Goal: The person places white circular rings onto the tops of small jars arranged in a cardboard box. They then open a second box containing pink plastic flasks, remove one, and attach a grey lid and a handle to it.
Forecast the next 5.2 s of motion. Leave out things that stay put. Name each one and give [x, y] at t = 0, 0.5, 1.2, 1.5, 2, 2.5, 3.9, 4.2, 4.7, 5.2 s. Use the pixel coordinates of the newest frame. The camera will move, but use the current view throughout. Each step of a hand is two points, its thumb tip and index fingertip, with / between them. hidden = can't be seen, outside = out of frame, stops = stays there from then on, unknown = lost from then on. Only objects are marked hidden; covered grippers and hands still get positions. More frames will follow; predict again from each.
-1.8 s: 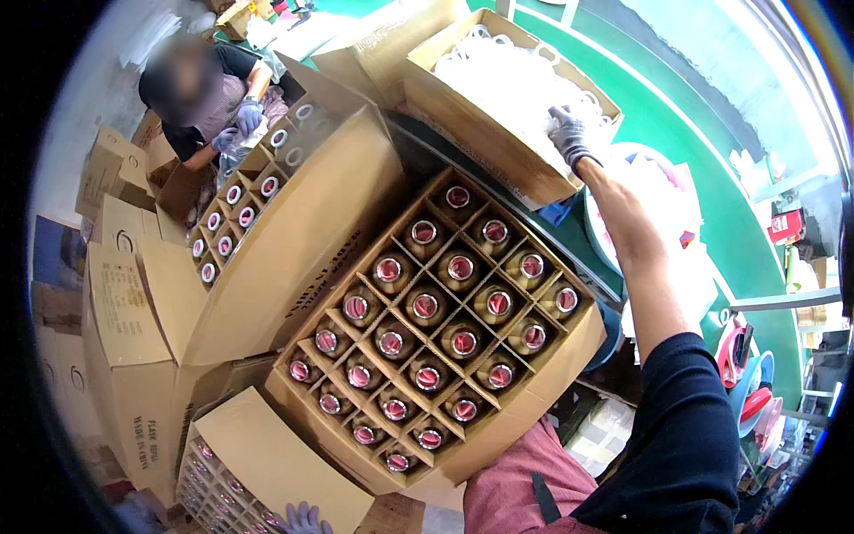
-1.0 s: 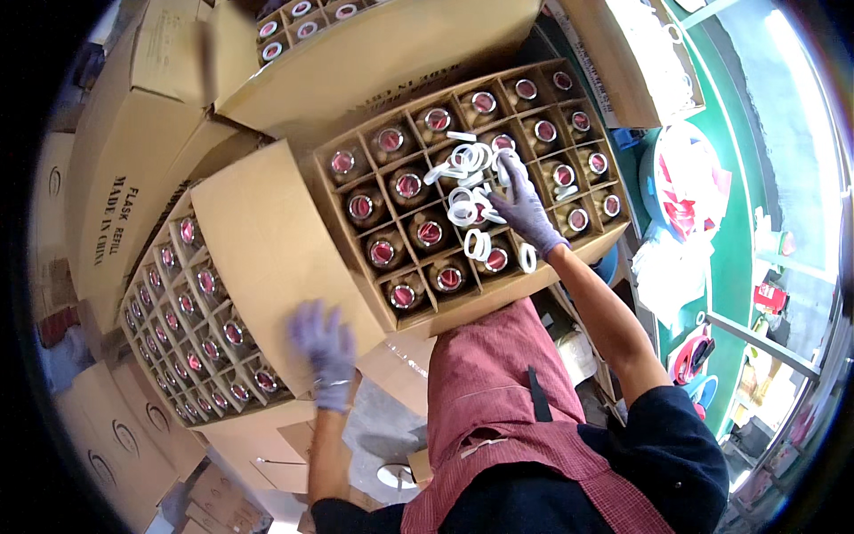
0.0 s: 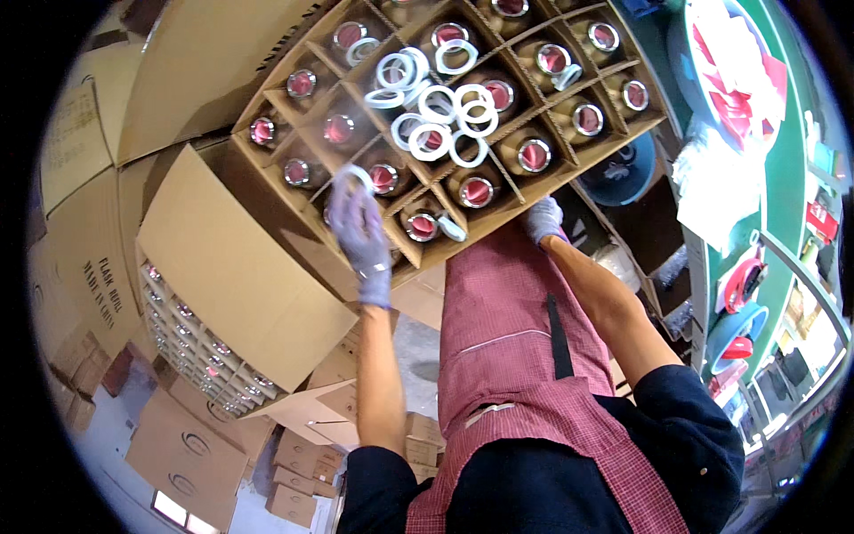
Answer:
white plastic ring: [352, 183] [374, 259] stops
white plastic ring: hidden hidden [523, 246] [507, 181] [478, 193] [482, 193] [475, 191] stops
white plastic ring: hidden hidden [553, 247] [539, 185] hidden hidden [532, 148] [530, 154] stops
left hand: [369, 200]/[362, 184] [395, 270]/[384, 258] [405, 268]/[375, 255] [395, 258]/[369, 243] [450, 232]/[451, 213] [418, 235]/[411, 235] [368, 167]/[368, 164] [370, 181]/[364, 176] [398, 190]/[363, 164] [425, 149]/[405, 134]
right hand: [527, 204]/[530, 197] [527, 215]/[529, 206] [533, 246]/[535, 235] [522, 187]/[517, 173] [492, 185]/[491, 177] [494, 192]/[499, 182] [516, 159]/[544, 118] [543, 155]/[545, 134] [548, 162]/[550, 144] [501, 172]/[487, 155]

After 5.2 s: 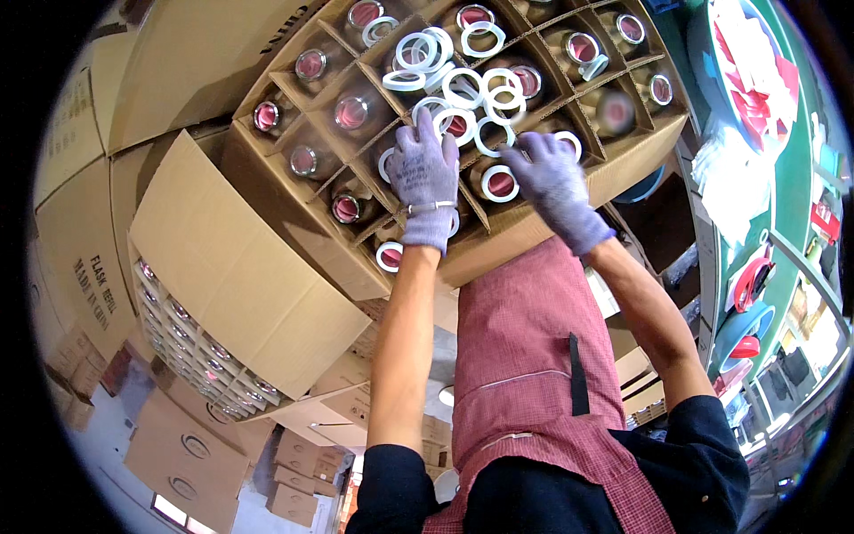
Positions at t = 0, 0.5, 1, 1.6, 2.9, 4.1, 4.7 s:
white plastic ring: hidden [628, 105] [613, 116] stops
white plastic ring: hidden [490, 187] [521, 201] [556, 189] [348, 207] stops
white plastic ring: hidden [492, 181] [521, 201] [554, 191] [492, 223] [299, 163] [304, 155]
white plastic ring: hidden hidden hidden hidden [489, 220] [674, 98] [656, 91]
left hand: [447, 136]/[426, 120] [482, 175]/[471, 157] [513, 214]/[509, 186] [551, 212]/[540, 187] [471, 227]/[478, 223] [314, 171]/[298, 158] [333, 150]/[304, 138]
right hand: [526, 164]/[513, 146] [624, 128]/[630, 116] [614, 139]/[615, 124] [565, 190]/[559, 145] [497, 210]/[490, 185] [684, 115]/[686, 100] [651, 107]/[656, 88]

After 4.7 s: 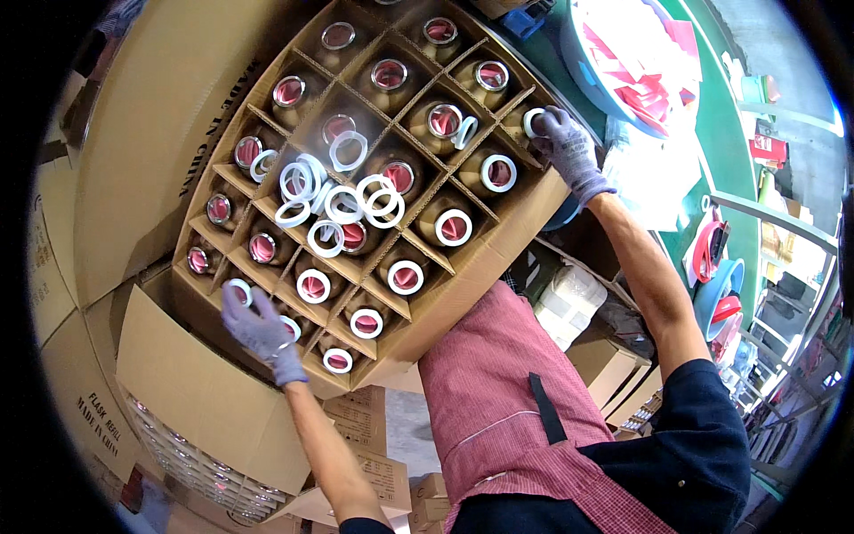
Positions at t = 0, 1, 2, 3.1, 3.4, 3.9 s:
white plastic ring: [466, 132] [442, 119] stops
white plastic ring: hidden [339, 206] [241, 241] [212, 217] stops
white plastic ring: [263, 164] [263, 164] [263, 164] [263, 164] [266, 168] [247, 153]
left hand: [258, 286]/[231, 281] [374, 227]/[370, 208] [237, 247]/[239, 236] [263, 173]/[245, 172] [266, 183]/[259, 179] [250, 167]/[245, 159]
right hand: [538, 138]/[537, 118] [455, 106]/[456, 103] [412, 231]/[402, 213] [432, 194]/[410, 180] [416, 192]/[395, 177] [372, 162]/[358, 157]

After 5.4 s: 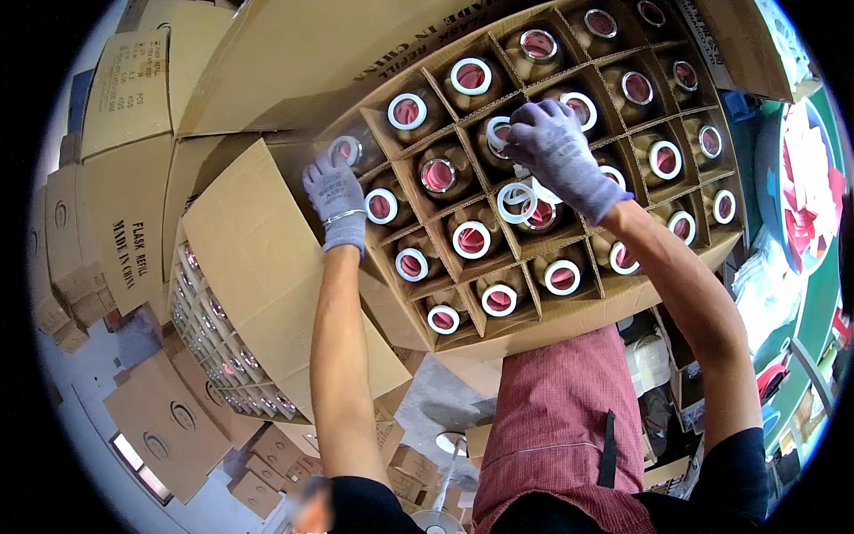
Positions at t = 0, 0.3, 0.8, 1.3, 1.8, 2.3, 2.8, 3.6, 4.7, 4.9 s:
white plastic ring: [502, 135] [551, 50] [530, 42] [533, 41] stops
white plastic ring: hidden [516, 202] [516, 202] [516, 202] [503, 197] [430, 174] [438, 173] stops
white plastic ring: hidden hidden hidden hidden [525, 149] [631, 77] [635, 88] stops
white plastic ring: hidden hidden hidden hidden hidden hidden hidden hidden [609, 18] [589, 25]
left hand: [343, 161]/[339, 147] [355, 168]/[352, 150] [354, 159]/[346, 154] [360, 158]/[341, 137] [487, 196]/[482, 182] [430, 189]/[427, 178] [448, 193]/[437, 167] [516, 159]/[516, 151] [589, 14]/[581, 19] [576, 18]/[561, 17]
right hand: [519, 146]/[515, 139] [554, 71]/[559, 61] [543, 58]/[534, 46] [531, 89]/[521, 42] [531, 142]/[520, 130] [642, 90]/[639, 74] [645, 118]/[634, 91] [551, 176]/[545, 167] [669, 92]/[676, 63] [667, 93]/[674, 64]

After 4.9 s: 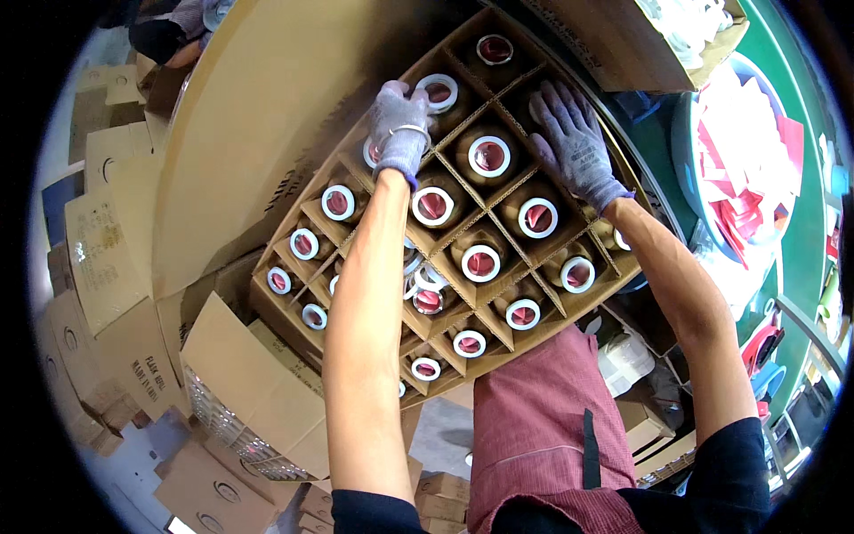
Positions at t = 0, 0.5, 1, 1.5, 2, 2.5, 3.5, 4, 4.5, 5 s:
white plastic ring: hidden hidden hidden [425, 203] [482, 40] [497, 49] stops
white plastic ring: hidden hidden hidden [591, 173] [591, 164] [591, 167] [610, 215] hidden hidden hidden
white plastic ring: hidden hidden hidden hidden hidden hidden [427, 300] [427, 300] [410, 287] [417, 313]
left hand: [424, 88]/[414, 89] [424, 111]/[406, 105] [415, 270]/[405, 260] [421, 205]/[417, 193] [467, 38]/[459, 33] [471, 39]/[455, 39] [568, 218]/[578, 212] [495, 304]/[498, 288] [402, 303]/[394, 289] [404, 327]/[408, 316]
right hand: [536, 134]/[539, 95] [534, 132]/[537, 92] [442, 289]/[439, 277] [572, 199]/[585, 192] [593, 194]/[594, 172] [594, 191]/[593, 177] [629, 223]/[622, 217] outside [513, 524]/[496, 525] [510, 530]/[474, 529]

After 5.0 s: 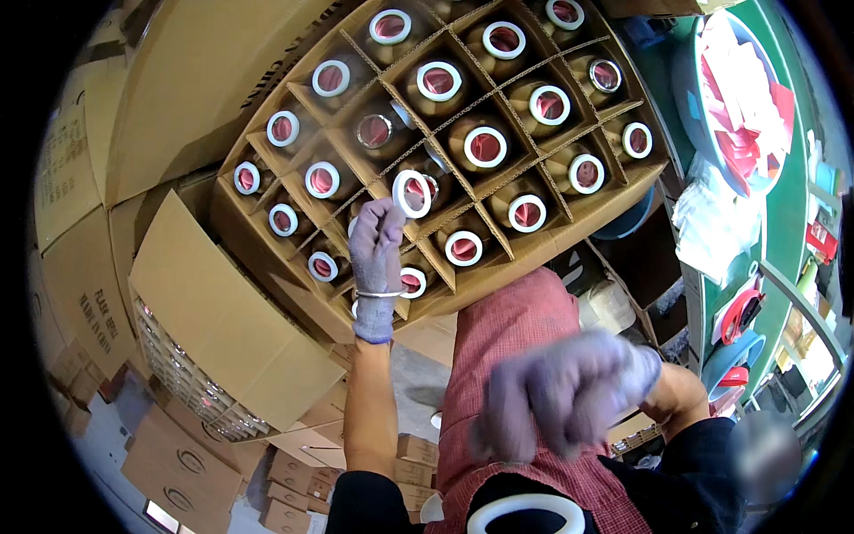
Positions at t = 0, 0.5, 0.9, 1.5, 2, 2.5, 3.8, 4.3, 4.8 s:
white plastic ring: hidden [529, 290] [600, 68] [608, 74] stops
white plastic ring: [411, 194] [464, 227] [499, 241] [320, 309] [242, 433] [255, 416] stops
white plastic ring: hidden hidden hidden [454, 532] [182, 417] [212, 392] [210, 384] stops
white plastic ring: hidden hidden hidden hidden hidden hidden [451, 157] [428, 177] [435, 181]
white plastic ring: [403, 115] [403, 115] [403, 115] [403, 115] hidden hidden hidden [368, 126] [378, 130]
left hand: [393, 211]/[397, 205] [433, 238]/[444, 234] [466, 245]/[476, 248] [303, 330]/[314, 322] [242, 442]/[242, 432] [266, 401]/[272, 402] [472, 172]/[463, 166] [425, 181]/[426, 183] [433, 190]/[420, 194]
right hand: [603, 446]/[530, 463] [593, 276]/[556, 266] [598, 87]/[602, 72] [523, 527]/[456, 490] [207, 391]/[194, 379] [229, 374]/[223, 366] [433, 103]/[420, 105] [374, 115]/[373, 100] [400, 120]/[380, 109]

